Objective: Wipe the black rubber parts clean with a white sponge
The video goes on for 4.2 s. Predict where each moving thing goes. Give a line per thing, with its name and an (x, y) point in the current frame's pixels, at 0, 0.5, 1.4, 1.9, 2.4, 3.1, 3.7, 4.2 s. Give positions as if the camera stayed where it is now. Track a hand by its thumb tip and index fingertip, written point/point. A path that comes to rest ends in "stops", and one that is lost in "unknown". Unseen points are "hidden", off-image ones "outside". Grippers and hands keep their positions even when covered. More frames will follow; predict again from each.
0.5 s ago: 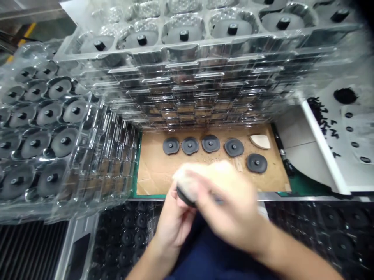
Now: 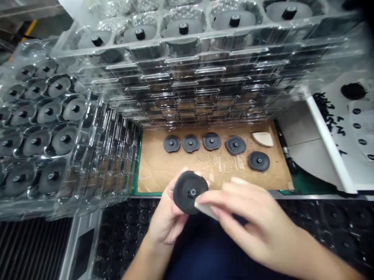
black rubber disc: (191, 193) (194, 189) (207, 208) (201, 196) (200, 188) (194, 175) (194, 182) hidden
white wedge sponge: (206, 208) (216, 161) (213, 174) (209, 186) (209, 179) (221, 179) (194, 200) hidden
left hand: (188, 203)/(189, 171) (181, 195)/(191, 168) (204, 202)/(204, 174) (197, 215)/(202, 171) (202, 198)/(195, 166) (192, 180)/(190, 159) (200, 193)/(195, 169) unknown
right hand: (212, 206)/(195, 205) (219, 162)/(207, 158) (218, 193)/(198, 204) (227, 204)/(205, 190) (239, 193)/(219, 178) (224, 174)/(219, 171) (208, 195)/(191, 187) (214, 193)/(189, 202)

